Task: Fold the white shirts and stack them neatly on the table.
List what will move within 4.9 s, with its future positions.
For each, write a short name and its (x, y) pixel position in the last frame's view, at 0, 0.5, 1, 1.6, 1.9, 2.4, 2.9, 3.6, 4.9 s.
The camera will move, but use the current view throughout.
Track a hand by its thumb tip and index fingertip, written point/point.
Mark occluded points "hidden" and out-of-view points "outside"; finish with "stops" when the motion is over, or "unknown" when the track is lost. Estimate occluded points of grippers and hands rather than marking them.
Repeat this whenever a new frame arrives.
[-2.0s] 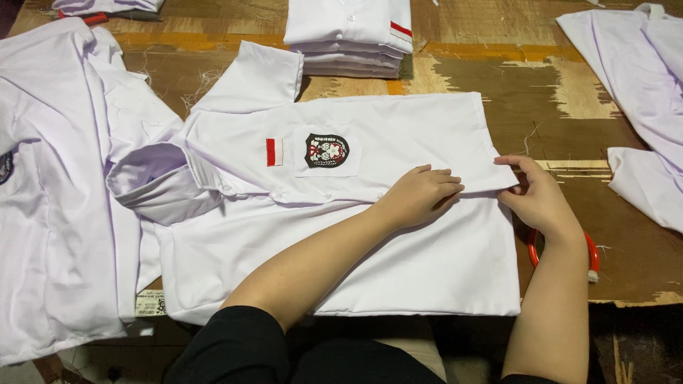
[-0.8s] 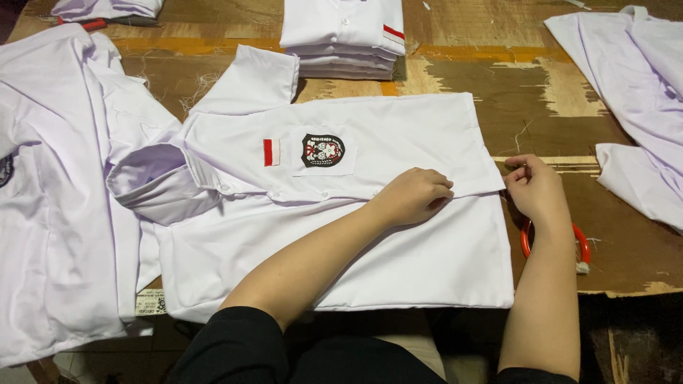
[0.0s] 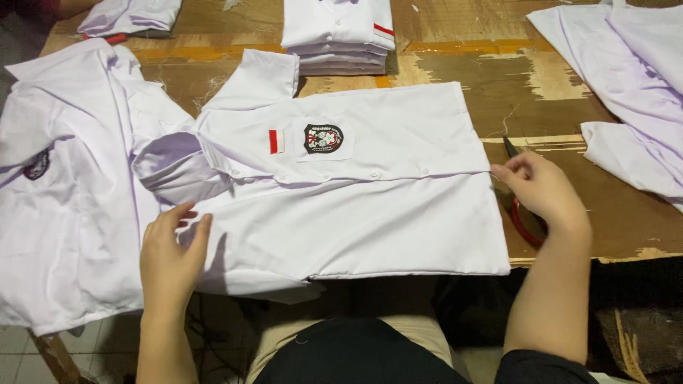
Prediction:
white short-sleeved shirt with crest and red flag patch: (326, 181) (321, 182) (317, 180) (321, 183) (323, 178) (323, 179) (325, 190) (330, 189) (339, 164)
left hand: (205, 220)/(195, 206) (193, 213)/(177, 218) (163, 211)/(173, 222) (203, 270)/(200, 283) (179, 280)/(184, 287) (199, 277)/(195, 294) (185, 287)/(172, 324) (177, 279)/(192, 298) (219, 43)/(209, 49)
right hand: (495, 168)/(506, 178) (491, 262)/(499, 267) (508, 251)/(516, 249) (508, 257)/(512, 269) (524, 252)/(524, 261) (505, 264)/(500, 269) (517, 269)/(514, 277) (529, 260)/(536, 262) (498, 51)/(498, 65)

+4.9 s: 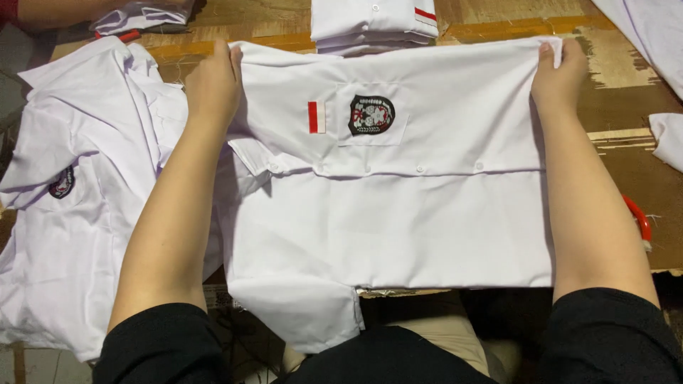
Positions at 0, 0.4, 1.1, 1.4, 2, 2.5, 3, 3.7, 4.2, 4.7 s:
white short-sleeved shirt with crest and red flag patch: (368, 176) (366, 170) (346, 184) (345, 184) (354, 183) (359, 183) (350, 200) (358, 207) (363, 195) (357, 191)
left hand: (237, 50)/(225, 56) (227, 96)/(210, 81) (193, 166)/(189, 163) (192, 173)/(190, 172) (196, 170)/(193, 170) (197, 171)/(193, 169) (228, 314)/(257, 358) (302, 331)/(314, 311) (287, 351)/(297, 334) (244, 354)/(240, 374)
right hand: (550, 44)/(549, 60) (497, 87)/(515, 73) (264, 302)/(259, 283) (235, 291)/(230, 300) (323, 260)/(324, 261) (342, 345)/(343, 353) (331, 344)/(325, 345) outside/(320, 381) (397, 331)/(389, 332) (628, 154)/(632, 157)

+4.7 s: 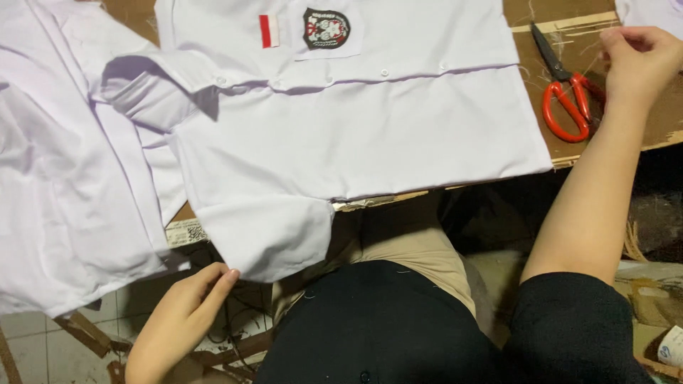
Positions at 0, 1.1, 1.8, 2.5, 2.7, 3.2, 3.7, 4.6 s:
white short-sleeved shirt with crest and red flag patch: (331, 96) (324, 97) (317, 97) (316, 94) (320, 97) (327, 104) stops
left hand: (235, 273)/(235, 294) (146, 124)/(130, 106) (183, 119)/(152, 100) (129, 141)/(123, 110) (132, 151)/(122, 125) (138, 140)/(130, 144) (94, 117)/(72, 119) (101, 137)/(116, 132)
right hand: (604, 29)/(608, 31) (201, 128)/(158, 66) (189, 86)/(194, 87) (178, 107)/(145, 87) (178, 125)/(167, 104) (202, 117)/(187, 112) (187, 123)/(193, 118) (189, 140)/(190, 128)

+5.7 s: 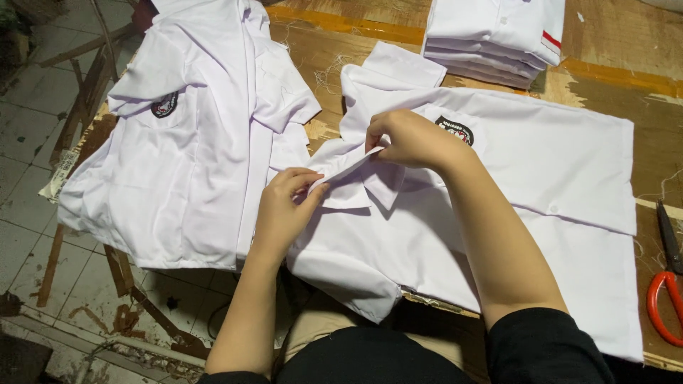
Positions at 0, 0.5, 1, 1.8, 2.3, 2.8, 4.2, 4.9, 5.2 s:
left hand: (325, 189)/(325, 180) (315, 175)/(318, 177) (312, 184)/(302, 189) (289, 157)/(295, 158) (301, 143)/(301, 140) (320, 152)/(315, 159) (314, 121)/(317, 123) (332, 135)/(329, 148) (325, 143)/(323, 154)
right hand: (378, 157)/(374, 154) (369, 160)/(363, 158) (353, 144)/(355, 134) (318, 201)/(314, 182) (312, 190)/(326, 183) (317, 198)/(331, 191) (340, 193)/(343, 184) (370, 158)/(361, 156) (377, 162)/(367, 160)

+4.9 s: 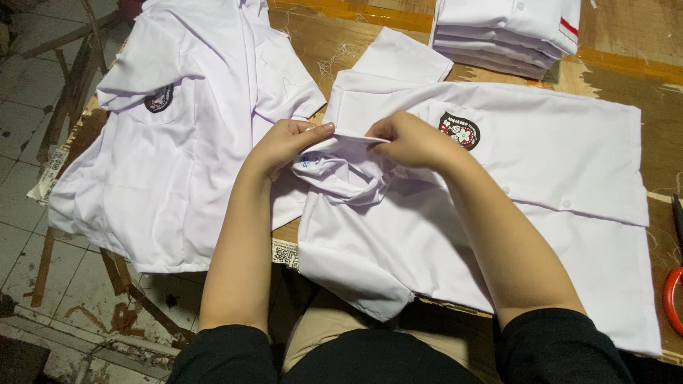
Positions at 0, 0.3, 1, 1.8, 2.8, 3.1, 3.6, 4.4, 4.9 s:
white short-sleeved shirt with crest and red flag patch: (448, 197) (449, 199) (456, 196) (465, 191) (462, 197) (461, 198) (465, 195) (473, 189) (466, 189)
left hand: (335, 130)/(331, 143) (327, 138)/(325, 149) (328, 132)/(323, 96) (327, 114)/(328, 107) (356, 163)/(355, 152) (341, 153)/(348, 156) (369, 156)/(363, 153) (369, 146)/(359, 141) (345, 126)/(336, 150)
right hand: (374, 154)/(365, 151) (382, 157)/(372, 155) (390, 132)/(371, 99) (360, 138)/(363, 142) (371, 157)/(363, 165) (382, 165)/(377, 172) (376, 146)/(378, 149) (362, 170)/(367, 148) (353, 175)/(367, 153)

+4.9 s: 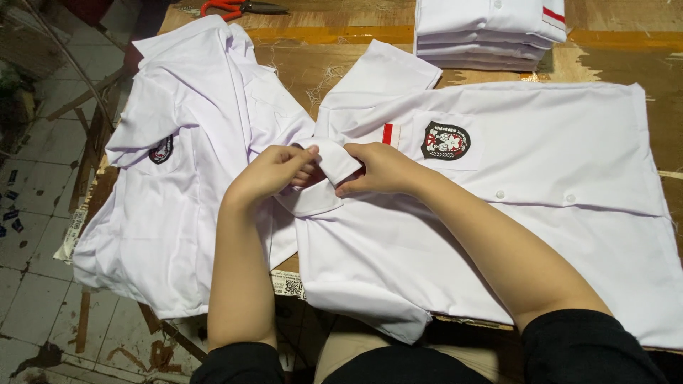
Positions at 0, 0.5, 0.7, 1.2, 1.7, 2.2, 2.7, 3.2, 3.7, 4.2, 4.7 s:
white short-sleeved shirt with crest and red flag patch: (448, 192) (450, 195) (445, 193) (443, 188) (438, 190) (435, 192) (435, 196) (439, 200) (436, 200) (415, 214) (411, 207)
left hand: (320, 149)/(317, 172) (299, 164)/(294, 148) (299, 150)/(296, 148) (300, 140)/(302, 120) (295, 123)/(301, 121) (282, 141)/(289, 142) (277, 139)/(275, 138) (290, 212)/(294, 198) (285, 182)/(267, 185) (278, 190)/(271, 190) (282, 194)/(278, 190)
right hand: (336, 194)/(347, 170) (328, 157)/(337, 133) (298, 208)/(288, 174) (300, 210)/(291, 197) (297, 222)/(277, 196) (301, 199)/(312, 149) (303, 194)/(314, 156) (308, 195)/(318, 188) (314, 169)/(312, 164) (287, 150)/(271, 143) (270, 156)/(268, 150)

